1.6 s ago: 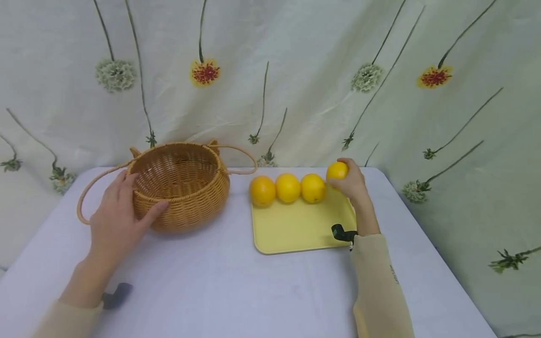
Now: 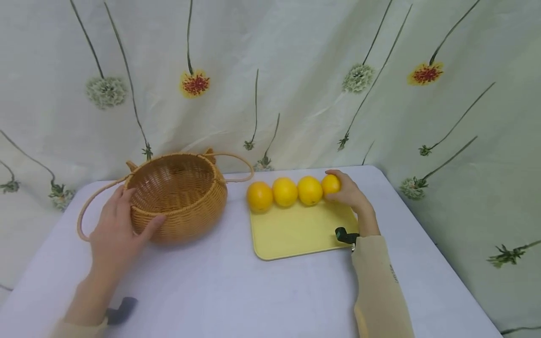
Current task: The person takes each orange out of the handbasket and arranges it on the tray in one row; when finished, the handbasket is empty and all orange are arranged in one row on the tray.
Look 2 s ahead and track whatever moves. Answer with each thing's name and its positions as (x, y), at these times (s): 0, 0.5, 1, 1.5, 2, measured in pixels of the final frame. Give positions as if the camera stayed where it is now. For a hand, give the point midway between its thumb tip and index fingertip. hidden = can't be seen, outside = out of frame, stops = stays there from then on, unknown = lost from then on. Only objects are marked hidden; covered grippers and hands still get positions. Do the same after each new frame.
right hand: (315, 184) (316, 183) (316, 181) (315, 181) (313, 168)

